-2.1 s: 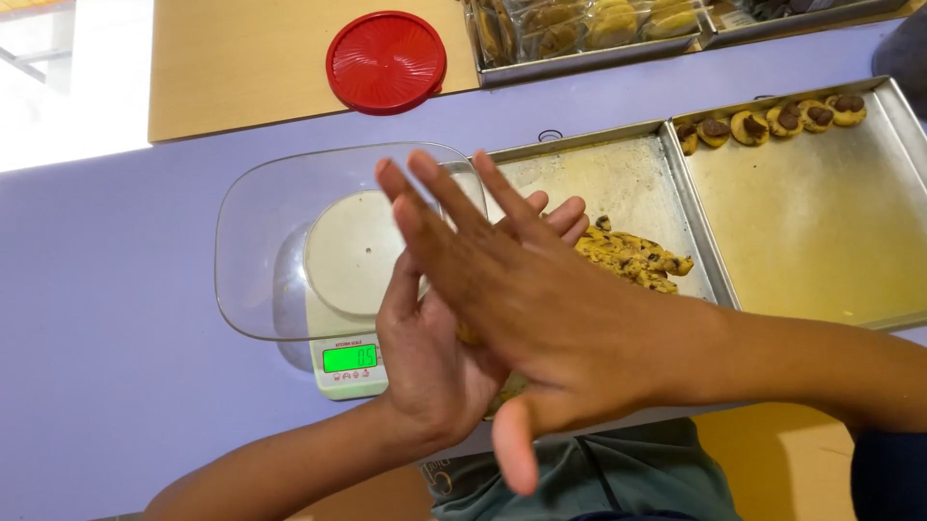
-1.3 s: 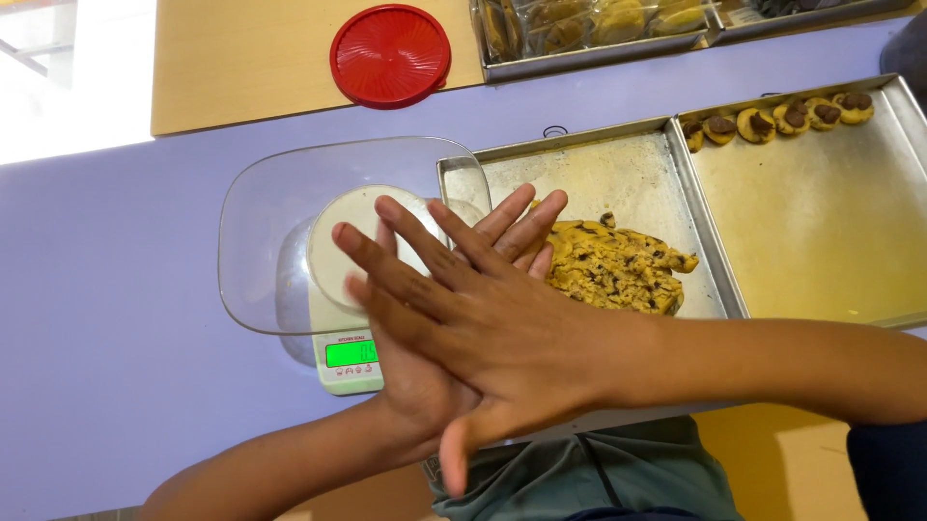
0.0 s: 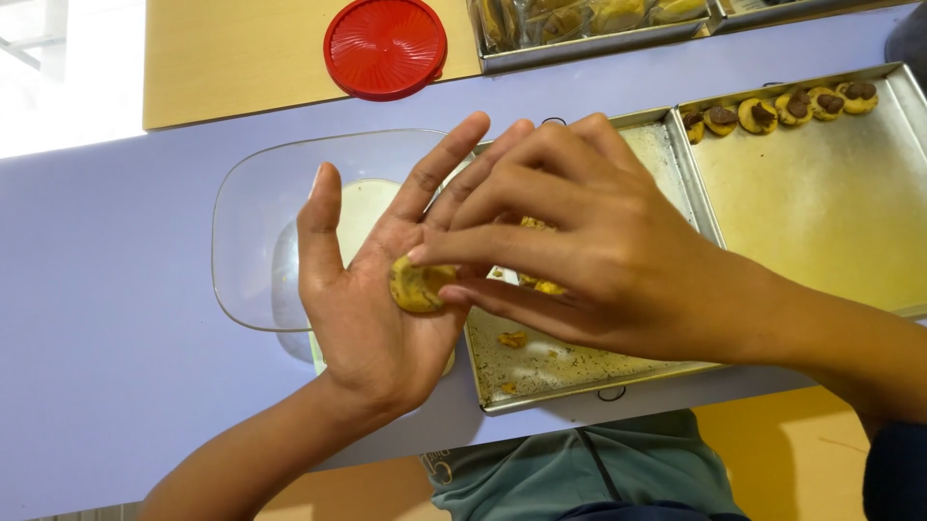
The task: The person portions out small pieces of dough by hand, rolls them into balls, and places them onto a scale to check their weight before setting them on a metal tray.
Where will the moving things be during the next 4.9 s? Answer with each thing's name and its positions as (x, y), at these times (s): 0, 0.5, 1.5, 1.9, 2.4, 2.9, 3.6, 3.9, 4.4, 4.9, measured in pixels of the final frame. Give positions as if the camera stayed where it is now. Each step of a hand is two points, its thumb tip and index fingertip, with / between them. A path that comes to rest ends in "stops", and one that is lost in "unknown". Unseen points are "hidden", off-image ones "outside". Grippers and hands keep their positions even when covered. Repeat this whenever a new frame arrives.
chocolate chip dough ball: (420, 284) (439, 296) (441, 280) (450, 284) (452, 269) (456, 275) (460, 287) (465, 296) (452, 287) (422, 259)
left hand: (330, 163)/(484, 118) (357, 169)/(505, 128) (402, 179)/(510, 162) (399, 178)/(511, 158) (415, 190)/(511, 153) (401, 185)/(521, 166) (403, 178)/(524, 169) (394, 179)/(527, 172) (416, 183)/(501, 171) (388, 191)/(472, 163)
right hand: (442, 287)/(415, 255) (432, 302)/(425, 276) (441, 298)/(438, 259) (438, 287)/(450, 267) (448, 296)/(439, 250) (469, 276)/(450, 247) (500, 269)/(450, 266) (479, 294)/(448, 275) (470, 269)/(444, 263) (446, 310)/(419, 245)

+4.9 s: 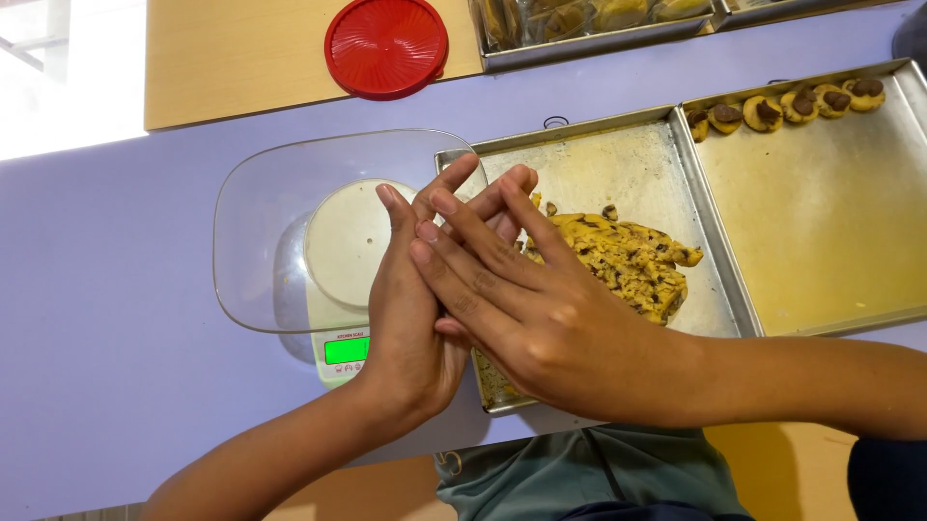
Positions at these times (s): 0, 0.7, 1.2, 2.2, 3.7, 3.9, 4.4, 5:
chocolate chip dough ball: (422, 260) (388, 228) (381, 239) (386, 246) (399, 208) (416, 271) hidden hidden
left hand: (387, 191)/(472, 163) (147, 140)/(231, 81) (151, 130)/(224, 80) (130, 137)/(197, 90) (245, 149)/(328, 100) (380, 169)/(488, 156) (306, 242)/(489, 159) (290, 259)/(448, 159)
right hand: (446, 311)/(418, 246) (380, 253)/(379, 228) (376, 254)/(357, 226) (386, 235)/(368, 200) (394, 242)/(397, 194) (406, 271)/(402, 247) (325, 317)/(347, 234) (318, 316)/(398, 321)

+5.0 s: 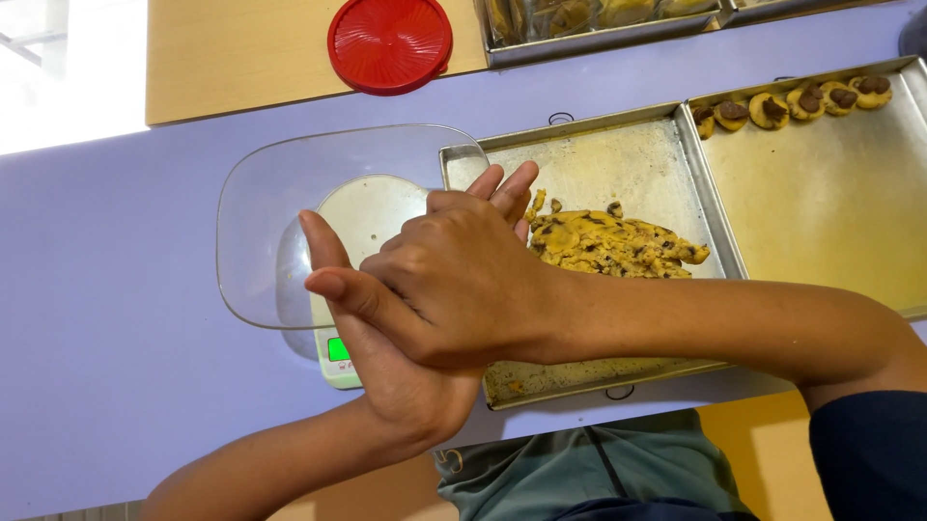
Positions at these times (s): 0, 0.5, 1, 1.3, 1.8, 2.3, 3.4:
chocolate chip dough ball: hidden (473, 305) (470, 293) (490, 305) (743, 133) (911, 100) (778, 140)
left hand: (296, 245)/(454, 145) (354, 202)/(518, 167) (348, 193)/(504, 136) (354, 203)/(489, 155) (358, 201)/(483, 160) (366, 195)/(482, 162) (383, 196)/(485, 170)
right hand: (325, 300)/(402, 310) (452, 146)/(353, 241) (466, 307)/(440, 254) (485, 306)/(468, 279) (727, 136)/(736, 104) (924, 72)/outside (779, 150)/(779, 117)

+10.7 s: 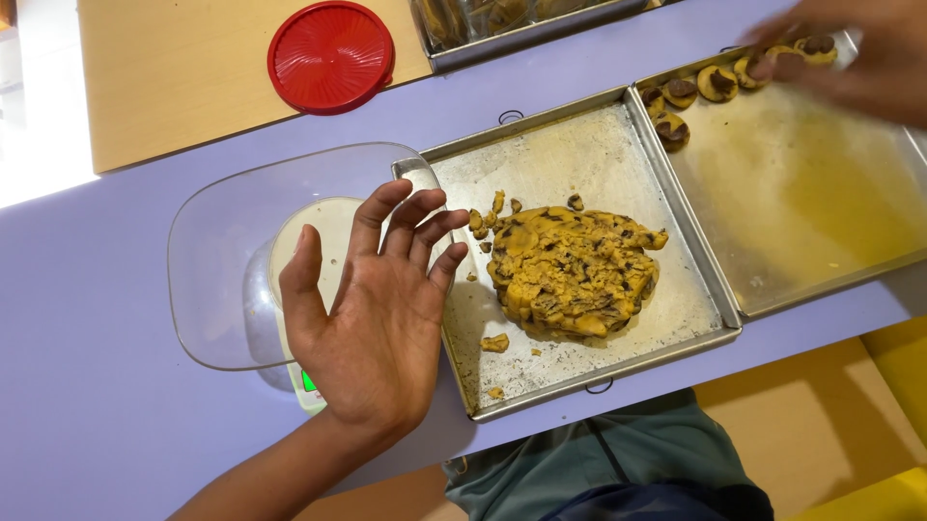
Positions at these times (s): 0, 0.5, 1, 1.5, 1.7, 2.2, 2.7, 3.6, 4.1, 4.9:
right hand: (731, 108)/(719, 74) (697, 146)/(678, 128) (695, 135)/(676, 111) (683, 136)/(673, 109) (689, 142)/(675, 110) (674, 145)/(664, 120) (677, 142)/(673, 127) (704, 130)/(672, 120) (621, 258)/(592, 205) (614, 272)/(609, 232)

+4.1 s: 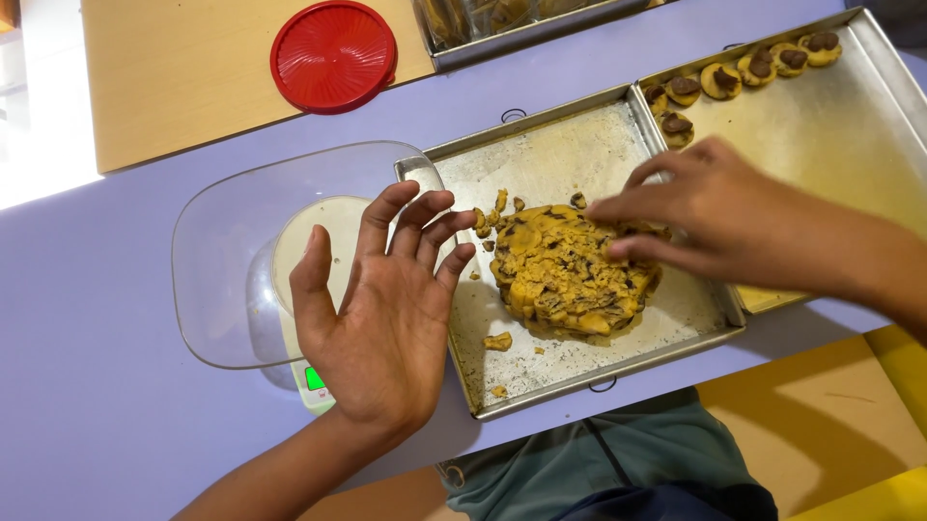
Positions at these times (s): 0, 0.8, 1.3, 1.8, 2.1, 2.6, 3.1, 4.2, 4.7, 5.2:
crumbly piece of cookie dough: hidden hidden (622, 236) (610, 172) (491, 277) (384, 288) (355, 244) (361, 247) (391, 265) hidden
small piece of cookie dough: hidden hidden hidden hidden hidden hidden (530, 292) (536, 294) (496, 221) hidden
left hand: (318, 237)/(411, 194) (319, 233)/(412, 191) (320, 234)/(414, 191) (323, 232)/(415, 189) (350, 229)/(446, 186) (308, 198)/(409, 180) (279, 166)/(362, 130) (287, 169)/(374, 139) (356, 194)/(421, 170) (335, 193)/(421, 195)
right hand: (619, 257)/(591, 204) (613, 272)/(608, 231) (616, 250)/(609, 227) (617, 186)/(600, 156) (503, 269)/(481, 236) (431, 278)/(398, 259) (550, 329)/(515, 263) (545, 291)/(538, 280) (488, 235)/(484, 197) (452, 424)/(391, 293)

